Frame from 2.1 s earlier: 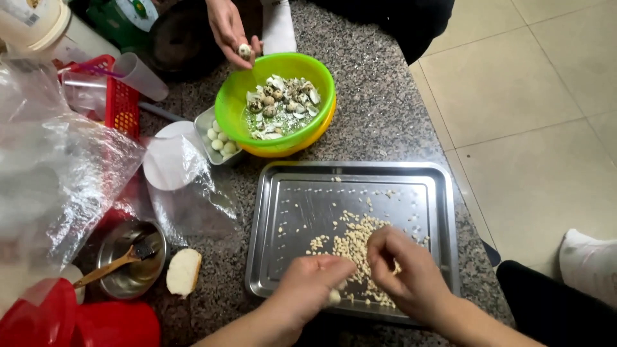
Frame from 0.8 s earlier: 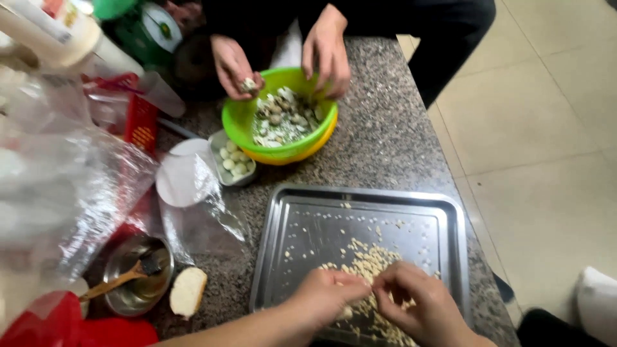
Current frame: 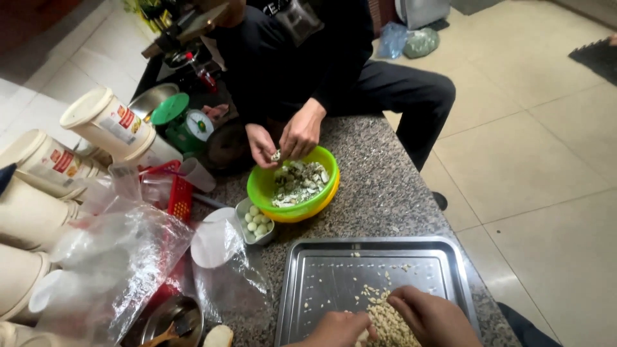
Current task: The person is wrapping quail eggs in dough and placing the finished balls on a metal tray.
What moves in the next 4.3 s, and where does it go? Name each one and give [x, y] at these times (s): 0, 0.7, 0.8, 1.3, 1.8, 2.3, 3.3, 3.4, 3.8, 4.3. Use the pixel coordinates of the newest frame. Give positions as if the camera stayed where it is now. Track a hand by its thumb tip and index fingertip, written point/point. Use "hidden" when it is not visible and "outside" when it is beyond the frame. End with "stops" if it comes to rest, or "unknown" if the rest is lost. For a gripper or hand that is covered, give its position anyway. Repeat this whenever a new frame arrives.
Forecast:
lump of pale dough: [362, 337] [350, 339] [349, 333] [359, 340] outside outside [362, 337] [363, 340] outside [361, 340]
left hand: [369, 324]/[373, 334] [372, 309]/[367, 329] [365, 300]/[365, 327] [374, 319]/[386, 320] [378, 336]/[380, 341] [385, 334]/[382, 343] [373, 317]/[378, 336] [376, 320]/[385, 340] [398, 333]/[396, 345] [371, 320]/[382, 331]
right hand: [392, 304]/[394, 302] [390, 321]/[390, 319] [389, 322]/[401, 330] [373, 337]/[368, 322] [377, 337]/[370, 327] [413, 315]/[415, 317] [387, 323]/[382, 307] [383, 327]/[372, 312] [397, 330]/[391, 333] [409, 297]/[420, 320]

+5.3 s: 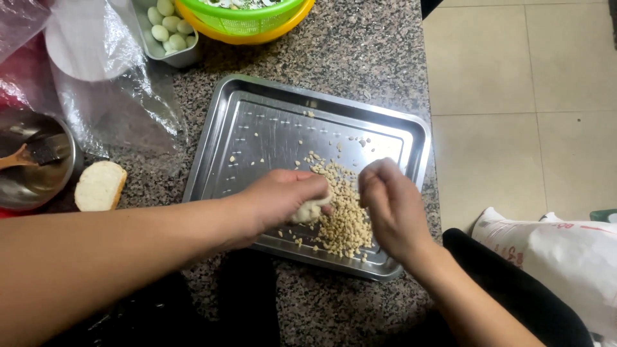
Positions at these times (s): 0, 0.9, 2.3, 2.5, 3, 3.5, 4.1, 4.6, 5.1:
lump of pale dough: [308, 209] [302, 205] [308, 213] [299, 207] [301, 210] [289, 201] [300, 212] [294, 208] [292, 204]
left hand: [331, 187]/[331, 205] [321, 174]/[328, 200] [301, 132]/[359, 204] [309, 151]/[338, 195] [324, 182]/[326, 205] [305, 172]/[308, 195] [321, 195]/[324, 197] [312, 191]/[317, 193] [314, 182]/[319, 187]
right hand: [373, 180]/[357, 190] [325, 194]/[322, 190] [362, 167]/[370, 197] [343, 189]/[337, 173] [330, 196]/[331, 191] [358, 174]/[363, 191] [323, 195]/[323, 191] [377, 165]/[372, 185] [335, 186]/[333, 177]

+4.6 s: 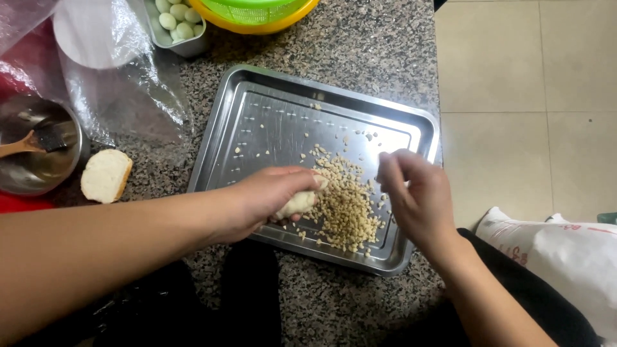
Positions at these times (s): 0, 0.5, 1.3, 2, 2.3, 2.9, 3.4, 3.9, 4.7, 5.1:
lump of pale dough: [299, 201] [297, 197] [287, 194] [300, 199] [303, 207] [299, 198] [321, 196] [307, 194] [299, 198] [288, 198]
left hand: [317, 184]/[322, 188] [320, 176]/[324, 181] [311, 176]/[315, 180] [322, 180]/[325, 191] [329, 193]/[329, 202] [319, 182]/[322, 192] [340, 181]/[344, 194] [323, 174]/[328, 180] [312, 187]/[319, 188] [309, 184]/[314, 168]
right hand: [384, 160]/[378, 181] [341, 181]/[340, 171] [384, 160]/[380, 182] [342, 178]/[337, 164] [337, 194]/[334, 190] [335, 187]/[337, 176] [365, 173]/[361, 174] [358, 175]/[354, 167] [373, 165]/[367, 159] [342, 183]/[341, 183]

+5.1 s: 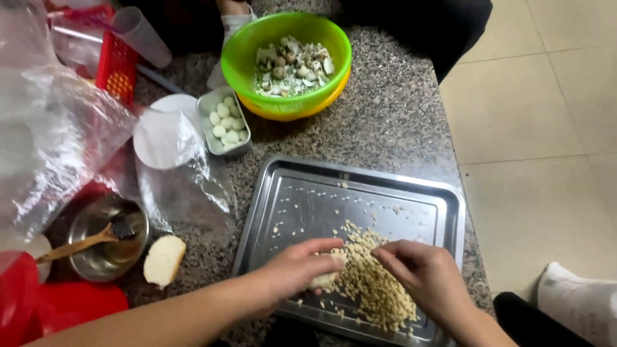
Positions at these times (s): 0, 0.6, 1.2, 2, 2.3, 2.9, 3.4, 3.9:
lump of pale dough: [325, 277] [330, 282] [353, 312] [315, 307] [301, 313] outside [333, 339] [322, 296]
left hand: [344, 263]/[347, 243] [348, 271]/[351, 276] [375, 280]/[372, 291] [341, 276]/[351, 265] [326, 289]/[318, 297] [319, 331]/outside [368, 290]/[359, 306] [341, 280]/[356, 258]
right hand: [376, 258]/[375, 256] [356, 276]/[350, 271] [361, 260]/[365, 261] [349, 290]/[336, 264] [334, 302]/[326, 285] [361, 303]/[353, 314] [394, 292]/[377, 270] [368, 271]/[368, 276]

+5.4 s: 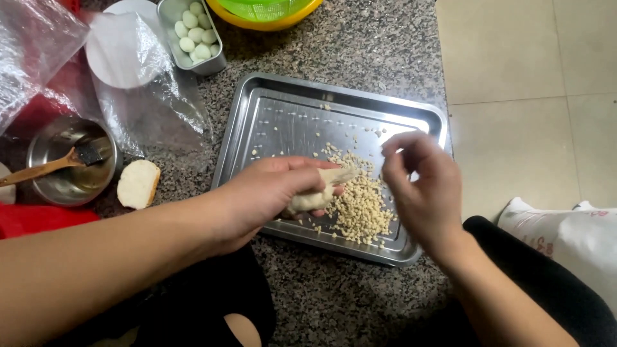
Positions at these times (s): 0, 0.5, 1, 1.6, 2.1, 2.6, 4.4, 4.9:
lump of pale dough: [313, 195] [303, 191] [300, 195] [306, 196] [297, 246] hidden hidden [267, 206]
left hand: [325, 185]/[343, 178] [318, 166]/[336, 164] [318, 175]/[329, 174] [329, 174]/[333, 179] [321, 225]/[318, 231] unknown
right hand: [391, 157]/[382, 156] [386, 149]/[379, 168] [363, 167]/[359, 168] [333, 188]/[333, 165] [346, 196]/[347, 195] [338, 167]/[337, 167] [366, 140]/[353, 142] [335, 143]/[334, 152]

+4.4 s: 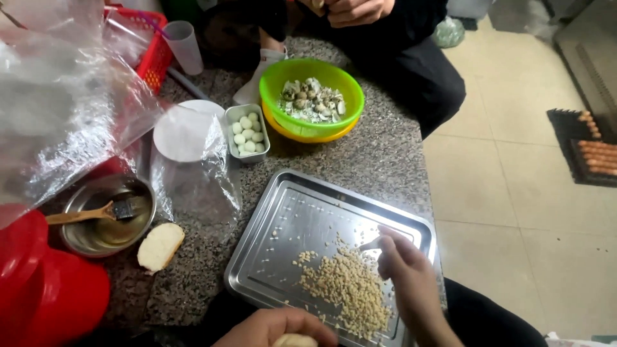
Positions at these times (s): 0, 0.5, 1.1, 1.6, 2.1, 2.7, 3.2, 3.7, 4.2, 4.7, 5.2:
lump of pale dough: hidden [302, 283] [301, 267] [290, 266] [294, 275] [282, 277] [273, 285] [280, 277] [284, 268] [293, 256] [298, 261]
right hand: [381, 239]/[368, 239] [361, 238]/[358, 245] [352, 250]/[336, 238] [359, 252]/[352, 251] [333, 283]/[325, 276] [327, 274]/[313, 261] [316, 278]/[304, 280] [329, 271]/[310, 257] [338, 259]/[330, 256] [352, 251]/[347, 249] [360, 248]/[329, 238]

